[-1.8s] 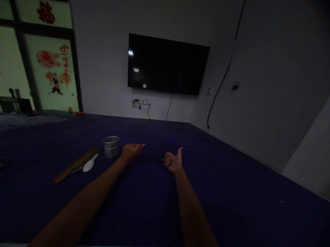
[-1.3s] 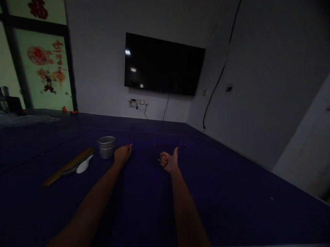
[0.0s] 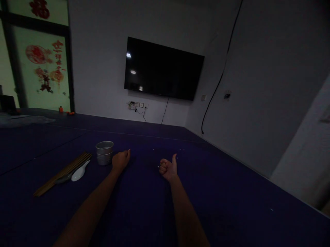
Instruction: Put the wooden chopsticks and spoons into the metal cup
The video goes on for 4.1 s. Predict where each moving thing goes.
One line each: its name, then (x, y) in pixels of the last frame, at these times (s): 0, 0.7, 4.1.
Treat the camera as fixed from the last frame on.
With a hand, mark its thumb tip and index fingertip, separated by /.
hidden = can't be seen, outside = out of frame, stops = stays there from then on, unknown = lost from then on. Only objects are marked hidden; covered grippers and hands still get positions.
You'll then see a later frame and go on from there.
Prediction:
left hand: (130, 151)/(127, 156) (126, 164)/(122, 169) (80, 162)/(76, 169)
right hand: (174, 153)/(162, 162) (163, 174)/(161, 176) (158, 178)/(150, 179)

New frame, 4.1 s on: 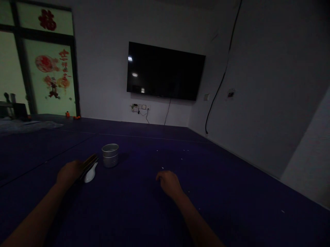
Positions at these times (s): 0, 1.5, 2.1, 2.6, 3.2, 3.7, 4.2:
bunch of wooden chopsticks: (78, 172) (73, 173) (66, 173) (111, 147) (143, 160) (141, 163) (143, 164)
left hand: (87, 165)/(84, 171) (87, 166)/(84, 170) (78, 166)/(78, 167) (116, 148)/(116, 142) (147, 159)/(146, 155) (144, 165)/(145, 164) (146, 167)/(148, 165)
right hand: (163, 179)/(155, 181) (162, 179)/(155, 182) (162, 179)/(155, 182) (153, 177)/(146, 171) (140, 171)/(136, 161) (139, 175)/(134, 172) (141, 175)/(141, 184)

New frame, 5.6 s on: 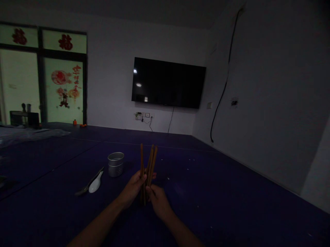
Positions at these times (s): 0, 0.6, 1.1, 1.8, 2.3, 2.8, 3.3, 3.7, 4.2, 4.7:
bunch of wooden chopsticks: (147, 176) (147, 175) (147, 175) (144, 193) (143, 194) (142, 199) stops
left hand: (148, 175)/(151, 170) (150, 178)/(152, 171) (150, 179)/(152, 174) (149, 190)/(148, 190) (148, 190)/(145, 192) (146, 188)/(144, 187) (141, 190)/(142, 185) (140, 187)/(141, 181) (140, 185)/(140, 186) (135, 185)/(135, 188)
right hand: (146, 186)/(145, 197) (145, 187)/(144, 195) (147, 187)/(144, 197) (143, 188)/(143, 204) (147, 194)/(149, 206) (146, 199)/(148, 206) (146, 198)/(145, 195) (141, 207)/(140, 197) (142, 202)/(139, 191) (144, 200)/(139, 204)

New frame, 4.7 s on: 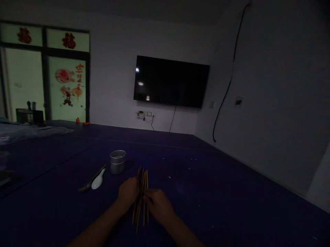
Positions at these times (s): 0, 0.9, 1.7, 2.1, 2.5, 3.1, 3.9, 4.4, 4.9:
right hand: (145, 198)/(141, 201) (146, 200)/(140, 199) (142, 201)/(138, 200) (142, 199)/(138, 196) (142, 200)/(141, 191) (143, 199)/(143, 188) stops

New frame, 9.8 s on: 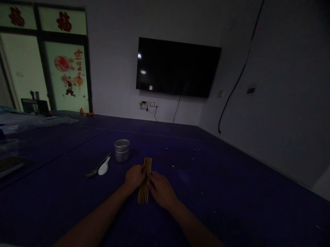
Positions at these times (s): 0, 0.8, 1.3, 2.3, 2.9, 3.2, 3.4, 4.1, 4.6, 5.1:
white soup spoon: (104, 167) (104, 167) (104, 167) (104, 167) (106, 161) (106, 158) (107, 156) (148, 162) (159, 168) (156, 177)
left hand: (145, 170)/(144, 172) (146, 170)/(145, 172) (145, 170)/(145, 171) (137, 164)/(134, 167) (108, 161)/(107, 161) (108, 161)/(107, 163) (106, 158)/(104, 159) (150, 164)/(151, 159) (150, 165)/(154, 164) (150, 172)/(146, 170)
right hand: (148, 184)/(146, 174) (148, 183)/(146, 174) (149, 184)/(145, 174) (149, 184)/(145, 175) (149, 184)/(146, 174) (149, 183)/(145, 174) (149, 183)/(146, 174) (151, 179)/(148, 169) (160, 170)/(157, 168) (158, 175)/(155, 173)

